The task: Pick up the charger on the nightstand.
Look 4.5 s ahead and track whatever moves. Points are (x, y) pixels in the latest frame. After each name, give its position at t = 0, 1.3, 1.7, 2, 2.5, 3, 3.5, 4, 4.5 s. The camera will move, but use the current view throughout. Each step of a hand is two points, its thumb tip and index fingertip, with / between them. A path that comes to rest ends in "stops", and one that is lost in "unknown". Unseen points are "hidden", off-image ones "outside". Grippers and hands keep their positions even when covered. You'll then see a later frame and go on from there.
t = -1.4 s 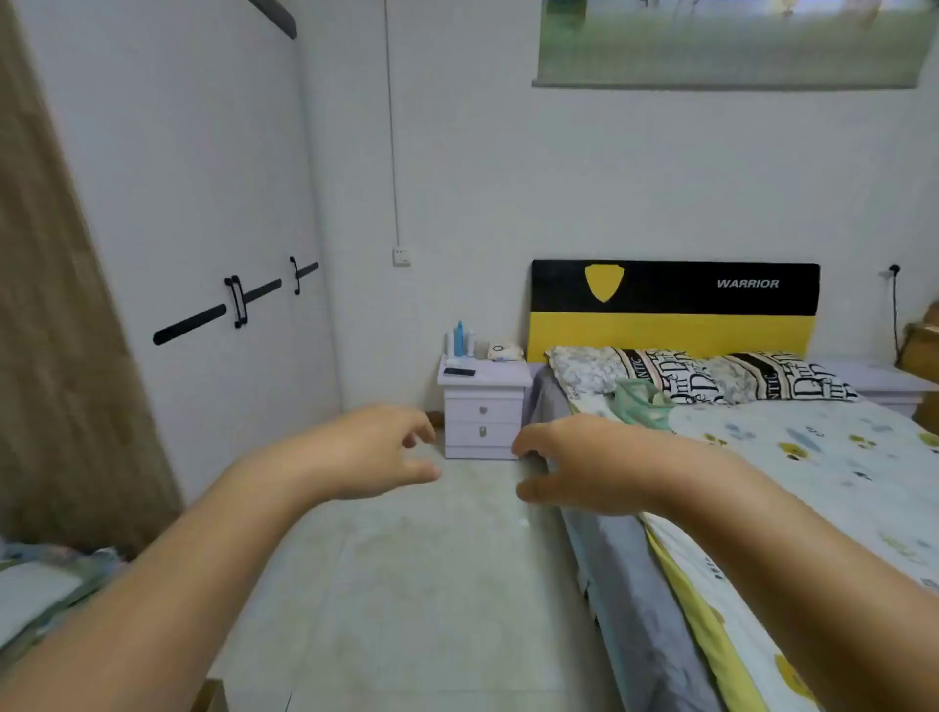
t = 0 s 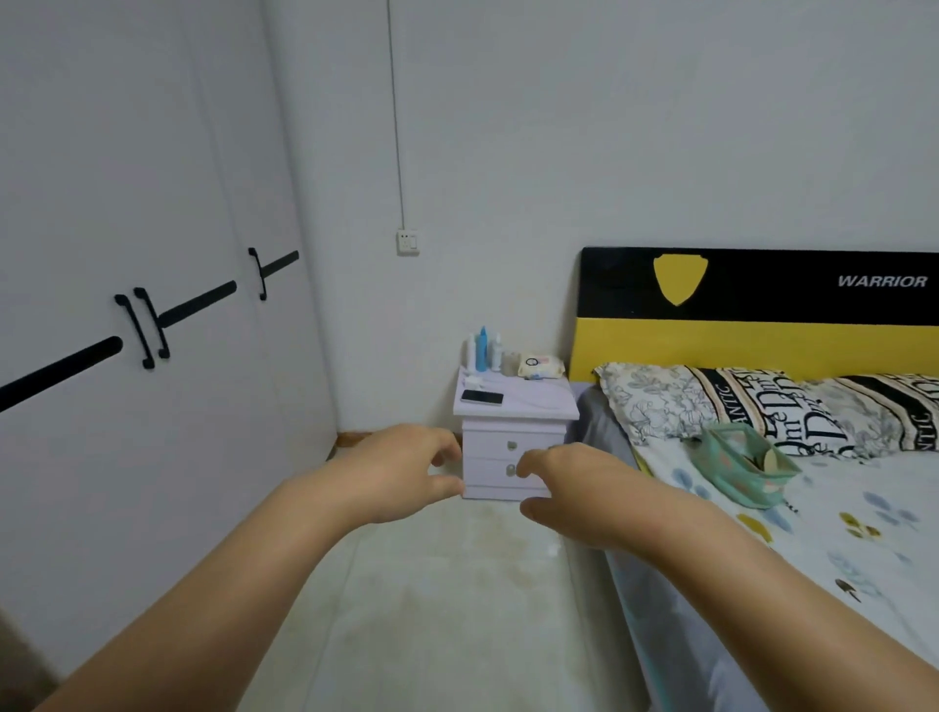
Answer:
left hand: (469, 479)/(462, 453) (459, 312)/(455, 310) (461, 294)/(457, 293) (457, 286)/(453, 286) (432, 276)/(430, 277) (430, 290)/(431, 292) (443, 333)/(444, 335) (453, 369)/(455, 371) (452, 368)/(453, 370)
right hand: (517, 495)/(513, 465) (483, 320)/(482, 319) (485, 299)/(483, 300) (478, 287)/(476, 288) (451, 276)/(450, 276) (448, 300)/(449, 303) (464, 344)/(466, 348) (469, 377)/(474, 373) (469, 379)/(473, 373)

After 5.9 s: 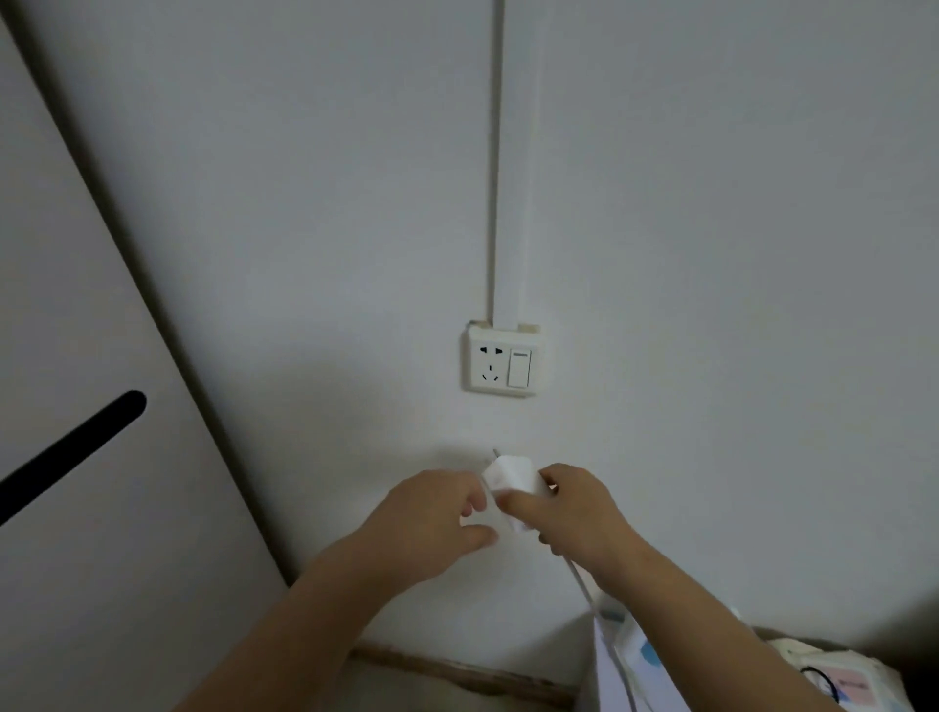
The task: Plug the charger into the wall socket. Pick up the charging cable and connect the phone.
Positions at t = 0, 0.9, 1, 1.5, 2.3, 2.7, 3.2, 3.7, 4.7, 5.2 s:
white charger plug: (512, 480) (484, 372) stops
white charging cable: (602, 624) (463, 524) (484, 514) (472, 510) (470, 513) (472, 523) (472, 523) (472, 523) (409, 654) (403, 676)
left hand: (499, 524)/(488, 498) (460, 421)/(455, 425) (460, 418)/(456, 422) (464, 453)/(462, 457) (450, 432)/(449, 436) (445, 507)/(444, 507) (497, 601)/(494, 602) (582, 681)/(571, 681) (443, 654)/(433, 645) (462, 646)/(458, 671)
right hand: (496, 492)/(518, 492) (476, 363)/(465, 397) (479, 359)/(466, 395) (480, 360)/(470, 392) (482, 347)/(464, 386) (504, 495)/(493, 495) (554, 612)/(547, 597) (666, 710)/(652, 695) outside outside

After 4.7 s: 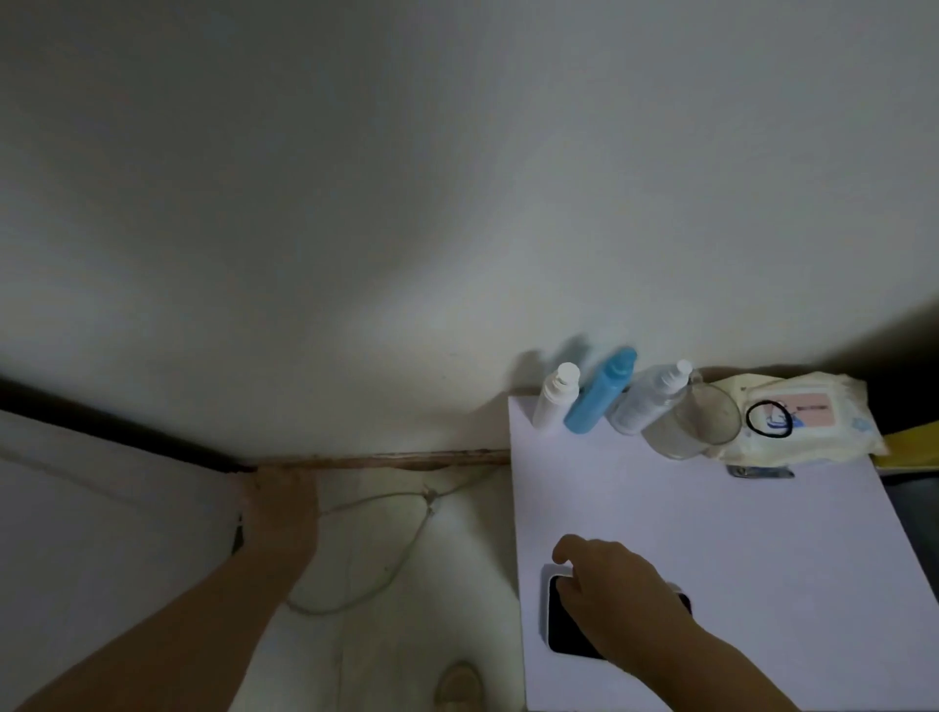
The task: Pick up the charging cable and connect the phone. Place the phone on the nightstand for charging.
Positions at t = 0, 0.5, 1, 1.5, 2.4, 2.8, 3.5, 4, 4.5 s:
white charging cable: (220, 514) (128, 589) (203, 571) (131, 463) outside (294, 642) (326, 634) (345, 691) outside
black smartphone: (609, 620) (609, 620) (609, 620) (609, 620) (609, 620) (609, 620) (614, 630) (680, 511) (718, 465)
left hand: (290, 493)/(281, 483) (287, 493)/(275, 529) (175, 561)/(191, 586) outside (572, 487)/(578, 529) (533, 475)/(550, 498) (527, 496)/(542, 517) (583, 529)/(595, 578) (635, 549)/(664, 607)
right hand: (561, 555)/(546, 540) (507, 553)/(499, 537) (436, 514)/(450, 412) (353, 710)/outside outside/(467, 679) (564, 710)/(543, 606) (635, 631)/(640, 612) (698, 515)/(683, 515) (729, 466)/(741, 460)

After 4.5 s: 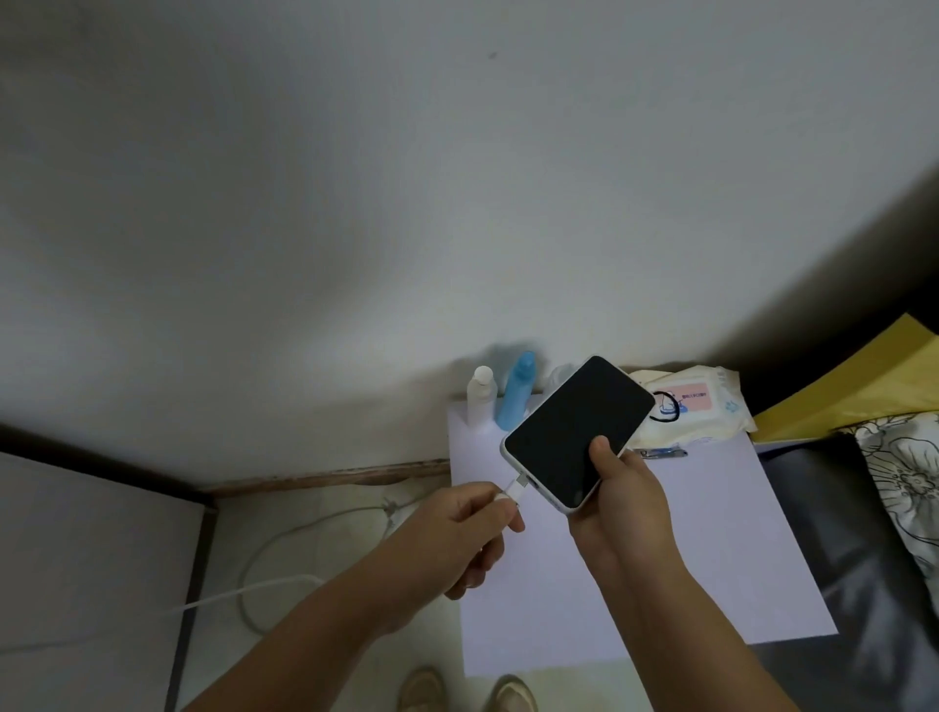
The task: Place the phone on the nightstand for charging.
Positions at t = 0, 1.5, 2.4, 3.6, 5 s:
white charging cable: (242, 590) (232, 575) (222, 596) (244, 571) (299, 547)
black smartphone: (578, 433) (554, 432) (544, 448) (547, 475) (532, 545)
left hand: (509, 498)/(524, 535) (503, 507)/(516, 538) (478, 467)/(516, 461) (472, 480)/(507, 469) (470, 544)/(472, 537)
right hand: (589, 434)/(592, 427) (566, 435)/(564, 422) (579, 445)/(555, 440) (582, 478)/(552, 471) (576, 598)/(564, 583)

